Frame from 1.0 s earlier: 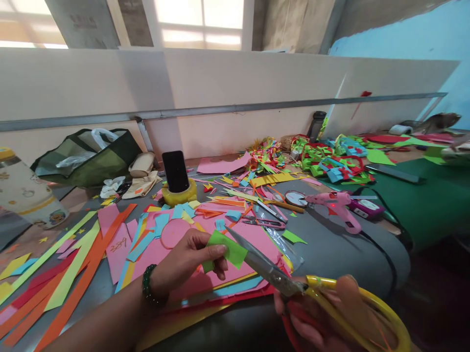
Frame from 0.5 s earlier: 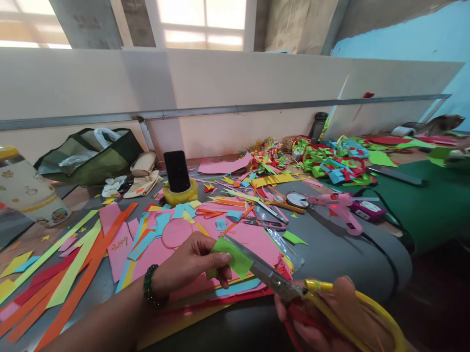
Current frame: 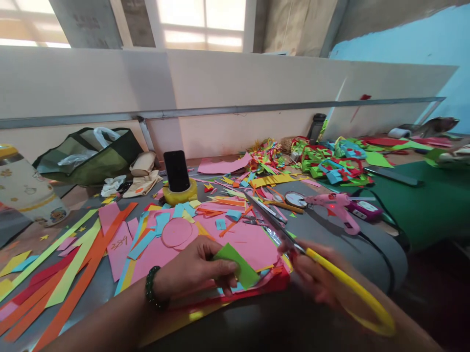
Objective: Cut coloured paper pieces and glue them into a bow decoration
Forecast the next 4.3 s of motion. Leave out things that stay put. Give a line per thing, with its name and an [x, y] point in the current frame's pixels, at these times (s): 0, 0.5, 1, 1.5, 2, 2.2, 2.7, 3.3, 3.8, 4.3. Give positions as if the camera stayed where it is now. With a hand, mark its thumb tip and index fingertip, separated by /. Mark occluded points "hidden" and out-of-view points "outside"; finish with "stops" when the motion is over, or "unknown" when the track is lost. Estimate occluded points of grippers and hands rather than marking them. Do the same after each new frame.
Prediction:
scissors with yellow and red handles: [294, 249] [257, 233] [261, 227] stops
green paper piece: [237, 266] [227, 243] [247, 243] [298, 237] [255, 257] [252, 256] [253, 260] [248, 262] [248, 265] [255, 258]
larger green paper offcut: hidden hidden [226, 263] outside hidden hidden hidden hidden hidden hidden
left hand: [239, 263]/[239, 283] [232, 243]/[230, 257] [244, 254]/[248, 270] [307, 305]/[322, 307] [263, 262]/[256, 269] [255, 256]/[257, 266] [254, 255]/[255, 271] [251, 256]/[251, 274] [256, 260]/[252, 279] [255, 257]/[252, 275]
right hand: [290, 256]/[277, 242] [263, 238]/[261, 228] [259, 248]/[257, 246] [314, 238]/[307, 239] [265, 253]/[261, 251] [257, 254]/[255, 252] [259, 254]/[248, 257] [250, 257]/[252, 254] [248, 263]/[247, 261] [258, 249]/[260, 252]

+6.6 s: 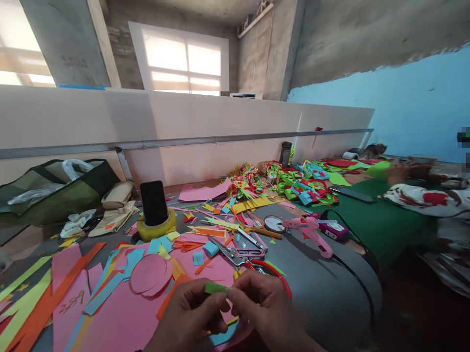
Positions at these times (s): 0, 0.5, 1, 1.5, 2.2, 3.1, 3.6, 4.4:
scissors with yellow and red handles: [245, 261] [242, 264] [259, 249] [262, 268] [267, 305] [266, 306] [267, 305] [264, 292]
green paper piece: [217, 287] [204, 264] [199, 258] [199, 261] [201, 264] stops
left hand: [231, 292]/[230, 303] [205, 262]/[209, 271] [203, 260]/[205, 265] [203, 259]/[205, 265] [206, 263]/[210, 272] stops
right hand: [227, 288]/[233, 300] [257, 281]/[252, 269] [268, 268]/[260, 240] unknown

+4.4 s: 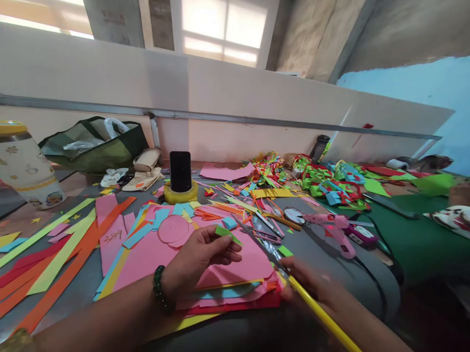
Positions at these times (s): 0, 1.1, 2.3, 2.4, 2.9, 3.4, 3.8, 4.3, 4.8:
scissors with yellow and red handles: [283, 271] [253, 258] [252, 256] [251, 254] [289, 235] stops
green paper piece: [227, 235] [234, 238] [230, 235] [227, 231] [222, 226] [220, 224] [222, 227] [225, 232] [227, 234]
left hand: [235, 233]/[236, 244] [239, 239]/[240, 230] [232, 238]/[226, 222] [228, 232]/[221, 218] [225, 230]/[217, 219] [224, 226]/[213, 214] [224, 230]/[215, 219] [226, 234]/[221, 225] [226, 238]/[222, 230]
right hand: [280, 285]/[271, 267] [245, 239]/[240, 239] [261, 262]/[257, 252] [263, 271]/[260, 252] [303, 253]/[307, 246] unknown

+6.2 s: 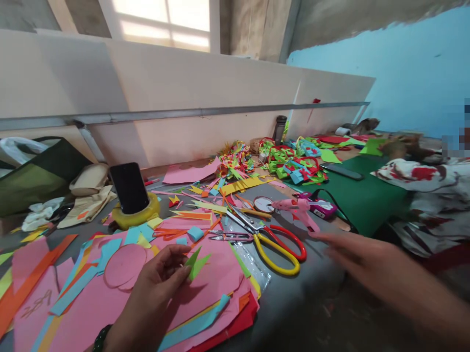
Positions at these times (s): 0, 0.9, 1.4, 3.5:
right hand: [307, 243]/[291, 236] [230, 221]/[225, 222] [264, 222]/[265, 229] unknown

